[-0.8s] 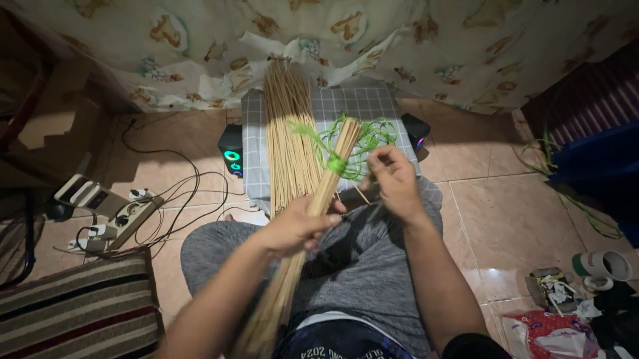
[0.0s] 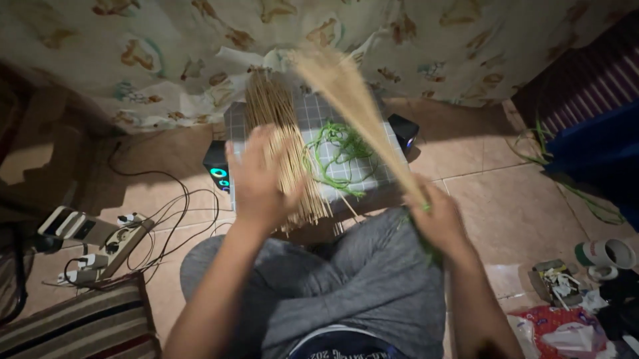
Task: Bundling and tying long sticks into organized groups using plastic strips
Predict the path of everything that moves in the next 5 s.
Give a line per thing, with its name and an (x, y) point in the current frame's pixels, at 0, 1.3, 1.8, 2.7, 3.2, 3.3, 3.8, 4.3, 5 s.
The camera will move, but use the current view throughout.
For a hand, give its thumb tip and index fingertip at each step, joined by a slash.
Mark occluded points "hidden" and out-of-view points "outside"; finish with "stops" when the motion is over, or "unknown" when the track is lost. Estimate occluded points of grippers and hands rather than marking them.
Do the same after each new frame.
bunch of loose long sticks: (272, 135) (272, 135) (272, 135) (272, 135) (277, 160) (275, 159) (279, 161) (284, 160) (262, 154)
single thin stick: (347, 203) (347, 203) (347, 203) (347, 203) (347, 203) (347, 203) (338, 216) (337, 216) hidden
left hand: (305, 174)/(293, 139) (255, 184)/(245, 176) (266, 183)/(253, 182) (280, 187)/(247, 177) (285, 184)/(268, 185) (284, 183)/(267, 182) (291, 181)/(271, 179) (284, 179)/(272, 178) (284, 166)/(283, 169)
right hand: (405, 202)/(412, 181) (317, 250)/(323, 247) (318, 244)/(324, 246) (315, 246)/(322, 248) (309, 256)/(312, 246) (315, 254)/(315, 245) (345, 223)/(345, 207) (339, 222)/(340, 211) (335, 218)/(334, 207)

